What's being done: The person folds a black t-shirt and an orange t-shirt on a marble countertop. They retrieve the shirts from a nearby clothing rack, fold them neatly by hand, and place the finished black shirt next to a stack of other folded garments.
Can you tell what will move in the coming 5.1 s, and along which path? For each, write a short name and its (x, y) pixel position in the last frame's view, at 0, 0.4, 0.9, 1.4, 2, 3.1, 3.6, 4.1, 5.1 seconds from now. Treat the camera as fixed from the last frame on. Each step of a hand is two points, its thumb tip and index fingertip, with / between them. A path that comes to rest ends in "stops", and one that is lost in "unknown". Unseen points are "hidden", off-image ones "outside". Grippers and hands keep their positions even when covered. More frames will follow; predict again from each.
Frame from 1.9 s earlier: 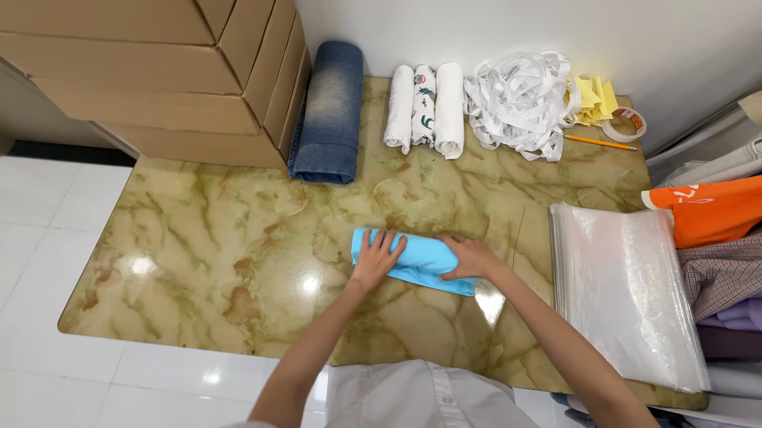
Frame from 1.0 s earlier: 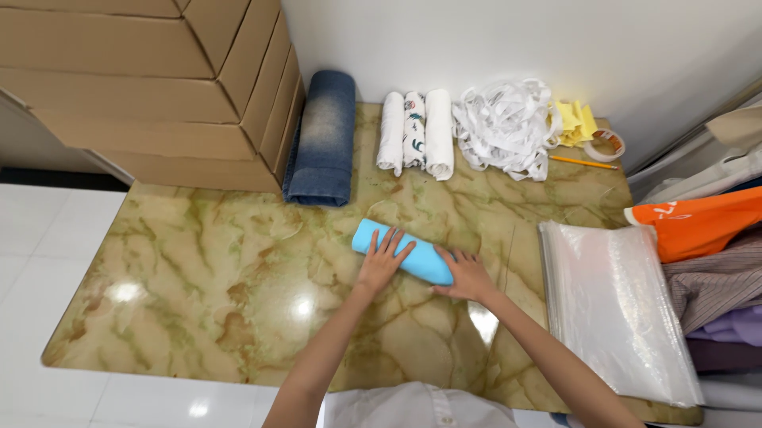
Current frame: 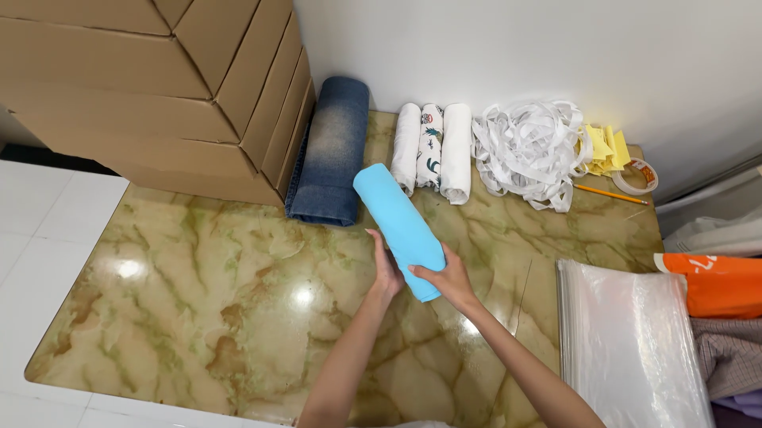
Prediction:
rolled light blue t-shirt: (401, 231) (400, 218) (414, 153) (418, 145) (423, 169) stops
left hand: (366, 219)/(406, 226) (371, 189)/(404, 197) (427, 141)/(409, 143) (424, 131)/(407, 138) (381, 209)/(391, 206) outside outside outside outside
right hand: (406, 270)/(422, 249) (400, 252)/(419, 236) (431, 195)/(450, 191) (452, 215)/(452, 213) (540, 262)/(544, 255) outside outside outside outside

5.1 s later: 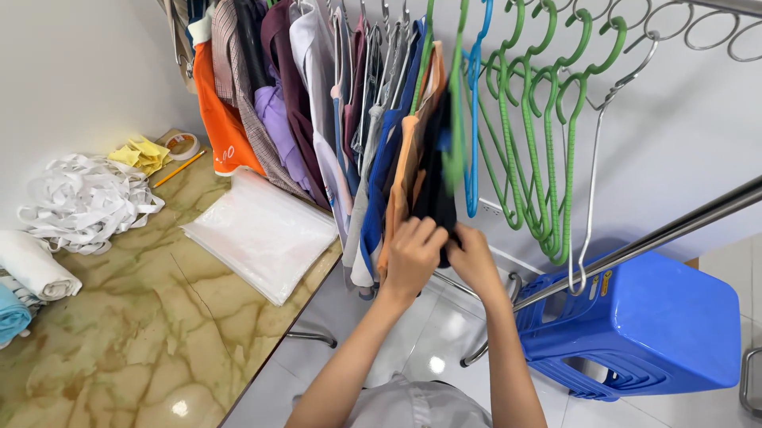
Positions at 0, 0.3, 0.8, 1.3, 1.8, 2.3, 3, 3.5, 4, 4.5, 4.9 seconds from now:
black printed t-shirt: (437, 202) (425, 283) (357, 313) (292, 324) (304, 347) (333, 295) (292, 322) (293, 338) (301, 303) (305, 324) (334, 311)
left hand: (430, 225)/(438, 245) (426, 250)/(420, 247) (332, 257)/(327, 252) (257, 308)/(253, 298) (264, 285)/(262, 286) (289, 328)/(278, 327) (175, 343)/(174, 344) (179, 370)/(160, 359) (172, 321)/(171, 321) (214, 370)/(196, 388) (274, 260)/(278, 259)
right hand: (450, 241)/(441, 237) (456, 269)/(429, 263) (380, 274)/(371, 262) (287, 327)/(291, 298) (291, 267)/(279, 272) (338, 210)/(337, 211) (326, 223)/(332, 231) (329, 209)/(333, 221) (344, 180)/(342, 191) (364, 235)/(369, 237) (305, 237)/(302, 233)

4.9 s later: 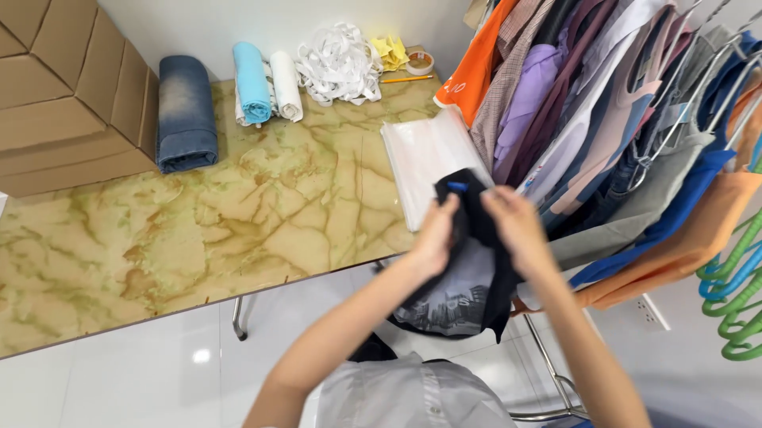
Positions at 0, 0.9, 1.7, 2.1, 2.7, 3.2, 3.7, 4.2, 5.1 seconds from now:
black printed t-shirt: (464, 267) (506, 260) (456, 250) (476, 241) (459, 244) (455, 231) (467, 240) (413, 236) (316, 233)
left hand: (452, 192)/(448, 194) (494, 221)/(456, 171) (517, 203)/(512, 190) (516, 187)/(511, 177) (484, 192)/(481, 172) (481, 168)/(471, 163) (405, 205)/(414, 196) (363, 197)/(366, 207) (258, 178)/(263, 186)
right hand: (493, 192)/(490, 188) (522, 235)/(512, 201) (497, 233)/(512, 205) (500, 237)/(514, 232) (467, 269)/(469, 255) (512, 248)/(521, 256) (552, 236)/(543, 227) (475, 204)/(466, 194) (365, 182)/(354, 188)

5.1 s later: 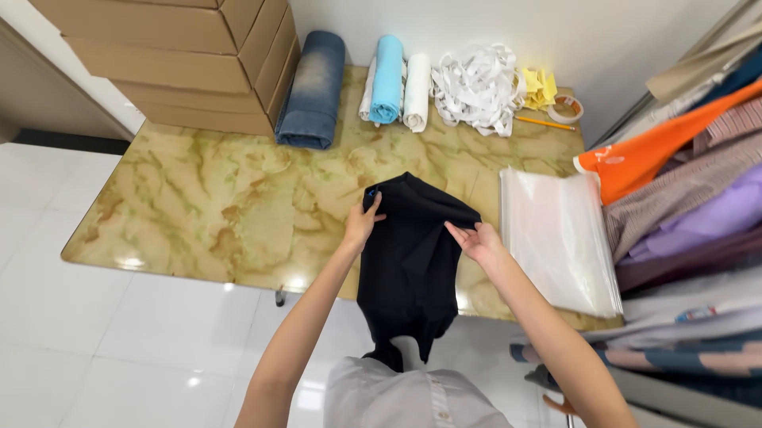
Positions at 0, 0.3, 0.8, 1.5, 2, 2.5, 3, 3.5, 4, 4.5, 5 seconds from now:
black printed t-shirt: (411, 262) (410, 229) (409, 213) (409, 217) (405, 215) (404, 216) (407, 223) (405, 218) (402, 215) (400, 224) (403, 214)
left hand: (382, 192)/(378, 196) (387, 144)/(381, 153) (409, 167)/(392, 161) (398, 173)/(394, 175) (399, 192)/(385, 186) (416, 194)/(412, 181) (399, 204)/(388, 201) (403, 205)/(400, 195) (415, 194)/(409, 180) (378, 145)/(366, 154) (375, 161)/(376, 149)
right hand: (477, 225)/(461, 225) (473, 180)/(461, 184) (453, 171)/(462, 172) (444, 186)/(447, 189) (427, 185)/(448, 178) (412, 190)/(416, 172) (419, 181)/(424, 166) (418, 193)/(417, 180) (419, 175)/(430, 160) (435, 174)/(440, 176) (440, 169)/(443, 163)

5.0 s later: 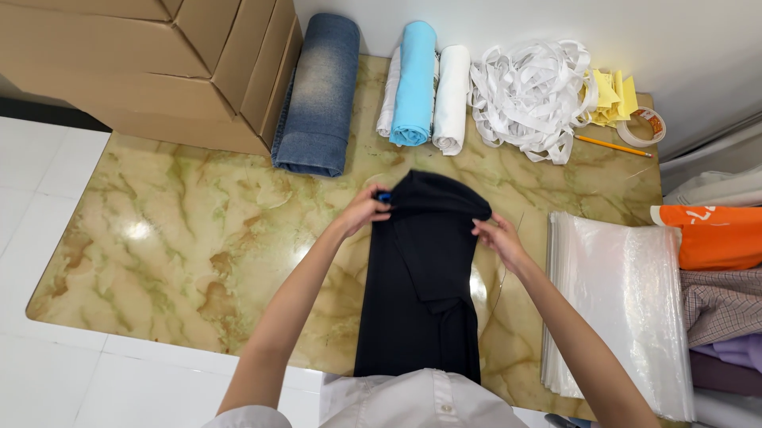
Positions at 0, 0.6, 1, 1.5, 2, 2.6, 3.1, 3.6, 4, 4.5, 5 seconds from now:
black printed t-shirt: (423, 279) (420, 295) (420, 305) (421, 301) (424, 301) (419, 303) (422, 303) (423, 309) (421, 299) (422, 276) (422, 275)
left hand: (390, 208)/(391, 189) (380, 202)/(391, 188) (428, 245)/(428, 222) (388, 245)/(400, 214) (388, 248)/(394, 239) (376, 261)/(376, 248) (378, 254)/(373, 242) (385, 272)/(391, 240) (393, 235)/(399, 211) (400, 192)/(399, 194) (391, 223)/(396, 206)
right hand: (474, 222)/(477, 210) (481, 219)/(471, 207) (424, 247)/(432, 220) (467, 257)/(459, 227) (478, 264)/(472, 249) (472, 256)/(482, 236) (470, 263)/(477, 243) (461, 274)/(454, 246) (468, 240)/(467, 225) (476, 205)/(472, 202) (474, 225)/(470, 222)

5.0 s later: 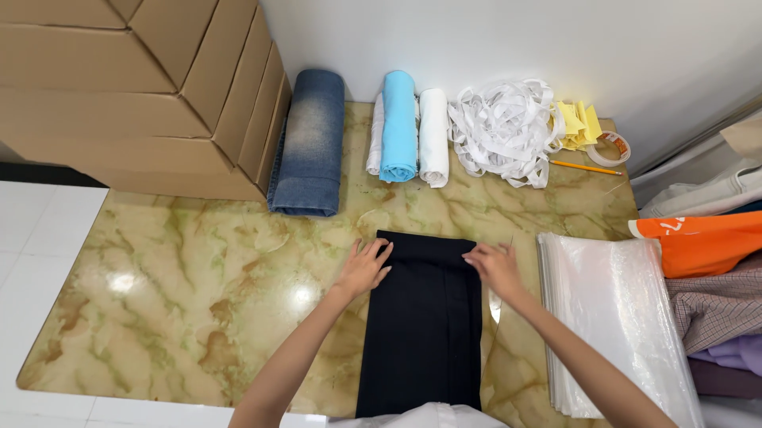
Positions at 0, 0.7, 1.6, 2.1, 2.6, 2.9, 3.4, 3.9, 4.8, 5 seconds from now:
black printed t-shirt: (424, 317) (424, 317) (424, 337) (422, 340) (423, 340) (423, 331) (423, 326) (424, 333) stops
left hand: (388, 267)/(391, 248) (393, 255)/(397, 229) (399, 290)/(392, 282) (400, 298)/(412, 262) (402, 299)/(409, 265) (403, 271)/(409, 245) (399, 253)/(409, 241) (416, 279)/(413, 254) (406, 268)/(407, 243) (408, 271)/(410, 247)
right hand: (469, 261)/(466, 259) (460, 260)/(456, 235) (449, 299)/(451, 264) (431, 307)/(433, 270) (453, 302)/(449, 276) (452, 277)/(450, 253) (455, 266)/(450, 244) (451, 285)/(450, 268) (452, 279)/(450, 251) (452, 278)/(452, 253)

